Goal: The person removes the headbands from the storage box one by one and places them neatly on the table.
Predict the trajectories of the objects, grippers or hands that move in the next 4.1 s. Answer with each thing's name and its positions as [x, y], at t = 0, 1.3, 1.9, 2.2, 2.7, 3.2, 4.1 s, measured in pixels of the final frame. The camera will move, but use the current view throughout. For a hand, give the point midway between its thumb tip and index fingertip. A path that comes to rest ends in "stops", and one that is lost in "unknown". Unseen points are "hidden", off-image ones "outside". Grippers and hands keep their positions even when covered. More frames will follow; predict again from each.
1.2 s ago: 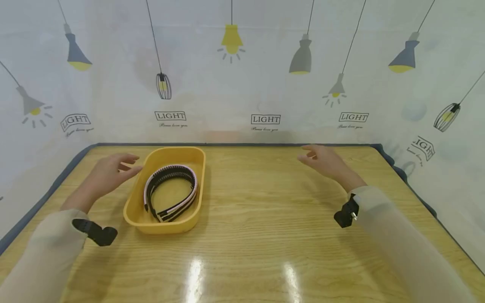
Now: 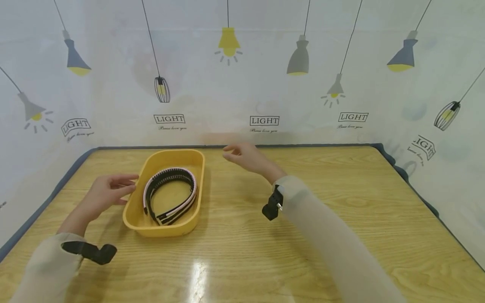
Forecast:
right hand: [224, 153] [190, 155] [187, 165] [186, 167] stops

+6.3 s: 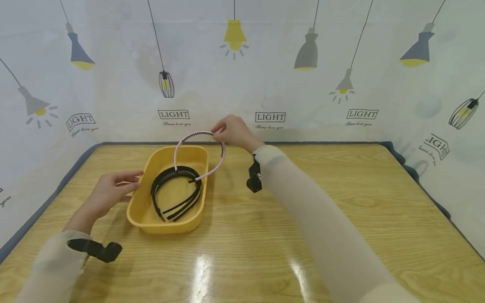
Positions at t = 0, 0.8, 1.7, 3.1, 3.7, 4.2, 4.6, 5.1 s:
pink headband: [200, 133] [221, 127] [233, 136] [235, 149] [235, 152] stops
right hand: [215, 136] [233, 132] [244, 139] [242, 150] [243, 152] [242, 154] [242, 155] [245, 152]

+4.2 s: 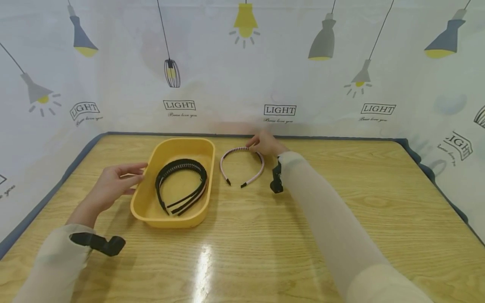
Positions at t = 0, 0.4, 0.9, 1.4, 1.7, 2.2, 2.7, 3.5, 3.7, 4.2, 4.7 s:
right hand: [249, 148] [248, 149] [252, 146] [250, 142] [241, 139] [228, 141] [212, 148] [198, 156] [196, 156] stops

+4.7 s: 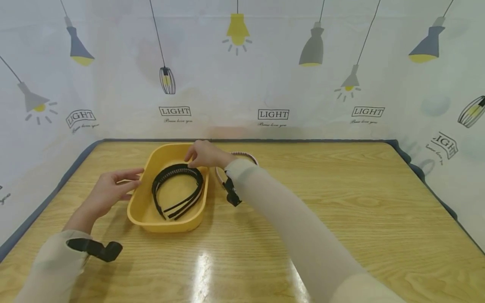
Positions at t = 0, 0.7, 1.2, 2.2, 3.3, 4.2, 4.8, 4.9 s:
thin black headband: [178, 165] [178, 165] [178, 165] [178, 162] [178, 156] [188, 154] [197, 155] [199, 155]
right hand: [190, 163] [189, 165] [190, 166] [189, 162] [190, 157] [195, 156] [203, 156] [205, 156]

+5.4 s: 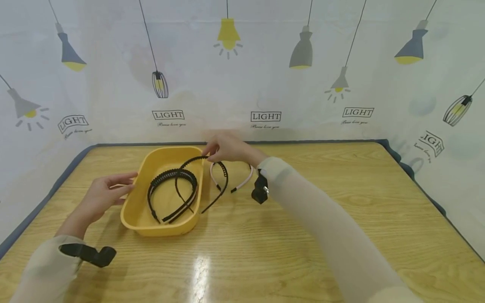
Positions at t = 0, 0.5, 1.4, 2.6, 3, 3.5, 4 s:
thin black headband: [202, 157] [214, 154] [233, 155] [259, 158] [266, 156] [273, 155] [274, 154]
right hand: [208, 158] [218, 155] [238, 157] [262, 158] [268, 156] [275, 155] [277, 154]

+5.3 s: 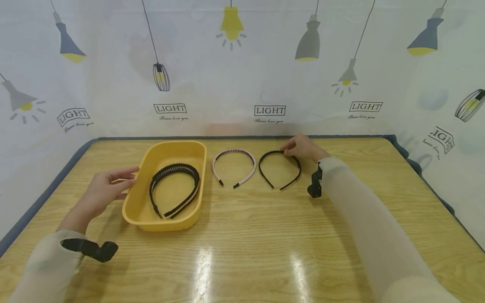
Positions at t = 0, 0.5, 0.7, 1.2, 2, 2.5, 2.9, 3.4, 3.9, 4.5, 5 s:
right hand: [282, 151] [281, 152] [281, 151] [282, 147] [262, 147] [248, 147] [237, 149] [224, 152] [209, 156] [197, 159] [192, 157]

